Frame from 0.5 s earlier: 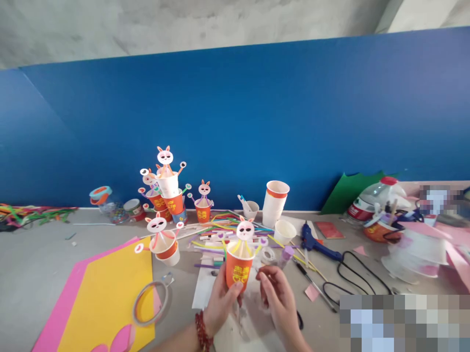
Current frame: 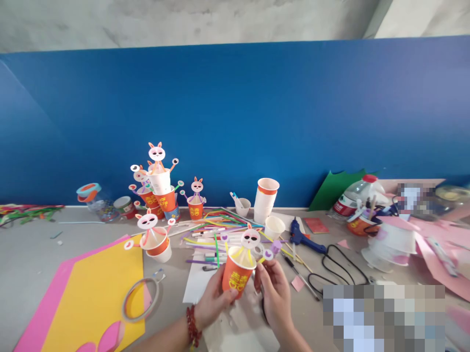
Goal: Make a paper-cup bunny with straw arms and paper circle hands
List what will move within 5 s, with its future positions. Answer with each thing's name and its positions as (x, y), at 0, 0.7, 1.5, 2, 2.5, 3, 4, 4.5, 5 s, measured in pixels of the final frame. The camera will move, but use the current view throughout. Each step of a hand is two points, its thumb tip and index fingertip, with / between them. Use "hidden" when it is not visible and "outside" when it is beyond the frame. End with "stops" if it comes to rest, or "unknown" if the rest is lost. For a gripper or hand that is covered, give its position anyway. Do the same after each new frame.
orange paper-cup bunny with yellow straw arms: (238, 271) (229, 263) (237, 259) (253, 261) (284, 253) (259, 245) (251, 239) (252, 243) (252, 250)
left hand: (237, 288)/(240, 264) (232, 279)/(231, 261) (241, 288)/(239, 266) (254, 285)/(247, 264) (286, 281)/(270, 257) (264, 265)/(249, 247) (252, 257)/(251, 247) (254, 261)/(254, 250) (256, 268)/(254, 249)
right hand: (259, 264)/(260, 270) (243, 272)/(239, 269) (233, 287)/(229, 285) (243, 286)/(241, 285) (263, 278)/(258, 270) (249, 273)/(246, 273) (244, 273)/(242, 278) (253, 270)/(250, 267) (256, 270)/(253, 260)

